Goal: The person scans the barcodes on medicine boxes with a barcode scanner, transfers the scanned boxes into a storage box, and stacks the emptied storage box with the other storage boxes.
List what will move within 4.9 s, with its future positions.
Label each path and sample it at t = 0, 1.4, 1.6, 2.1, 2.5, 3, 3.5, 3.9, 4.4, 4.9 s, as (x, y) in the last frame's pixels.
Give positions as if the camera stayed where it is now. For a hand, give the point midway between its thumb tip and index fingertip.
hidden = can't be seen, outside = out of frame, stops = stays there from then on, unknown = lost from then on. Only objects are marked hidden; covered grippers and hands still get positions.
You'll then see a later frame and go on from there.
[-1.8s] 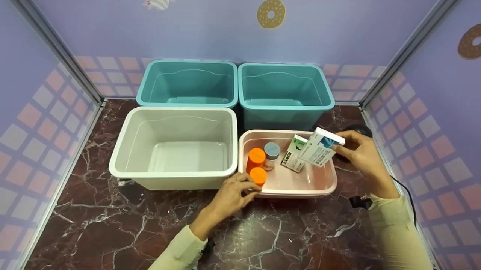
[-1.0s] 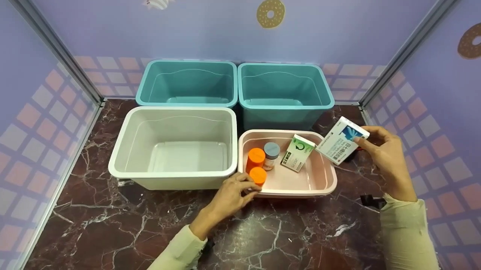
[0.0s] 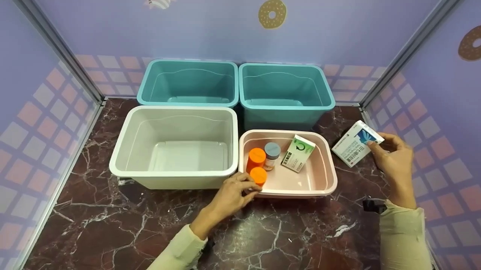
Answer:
white and blue medicine box: (357, 143) (353, 157) (353, 156) (353, 152) (352, 144) (352, 134) (349, 121) (344, 111) (339, 100) (333, 92)
right hand: (368, 137) (362, 147) (361, 147) (362, 144) (363, 136) (362, 124) (361, 113) (355, 103) (351, 93) (344, 85)

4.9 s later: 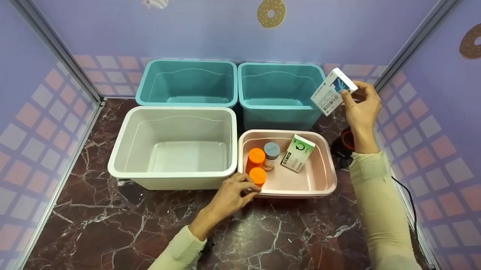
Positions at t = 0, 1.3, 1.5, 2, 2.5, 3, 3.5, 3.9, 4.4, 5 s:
white and blue medicine box: (333, 92) (313, 84) (309, 87) (302, 95) (297, 100) hidden hidden hidden hidden hidden
right hand: (344, 85) (320, 78) (316, 81) (308, 88) (304, 92) (305, 93) (308, 96) (309, 100) (311, 105) (314, 115)

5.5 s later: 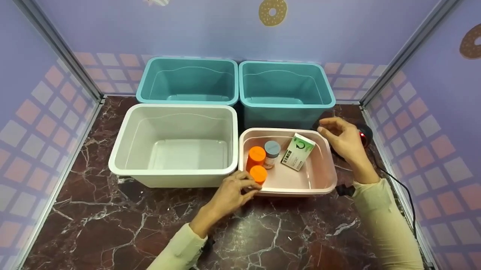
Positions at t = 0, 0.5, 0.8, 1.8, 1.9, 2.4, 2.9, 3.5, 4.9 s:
white and green medicine box: (298, 151) (298, 151) (298, 151) (296, 155) (295, 156) (294, 156) (296, 154) (302, 151) (328, 138)
right hand: (316, 123) (313, 133) (311, 137) (304, 145) (303, 146) (299, 150) (302, 148) (312, 144) (342, 134)

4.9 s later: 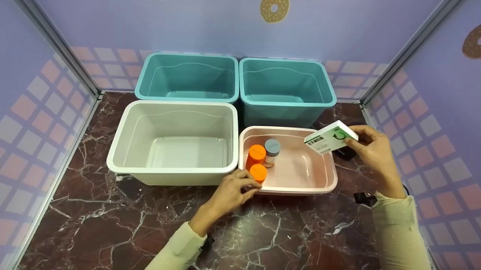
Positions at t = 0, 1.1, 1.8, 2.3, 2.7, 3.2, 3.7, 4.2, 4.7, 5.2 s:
white and green medicine box: (330, 137) (354, 132) (352, 135) (356, 135) (361, 135) (363, 135) (363, 137) (363, 137) (360, 130) (356, 121)
right hand: (343, 132) (367, 127) (365, 131) (369, 132) (374, 131) (376, 133) (372, 134) (372, 133) (370, 126) (366, 116)

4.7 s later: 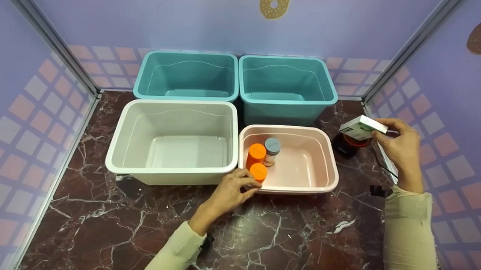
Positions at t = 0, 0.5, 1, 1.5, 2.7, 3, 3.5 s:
white and green medicine box: (362, 128) (358, 119) (352, 105) (343, 96) (320, 90) (313, 93) (312, 96)
right hand: (372, 124) (368, 114) (362, 102) (352, 93) (328, 86) (321, 88) (314, 90)

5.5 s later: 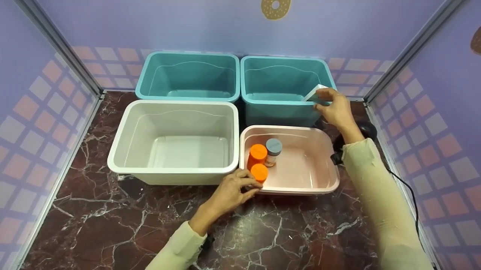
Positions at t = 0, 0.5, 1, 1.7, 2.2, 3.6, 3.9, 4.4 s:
right hand: (313, 96) (312, 97) (311, 102) (312, 95) (317, 94) (309, 96) (305, 101) (297, 112)

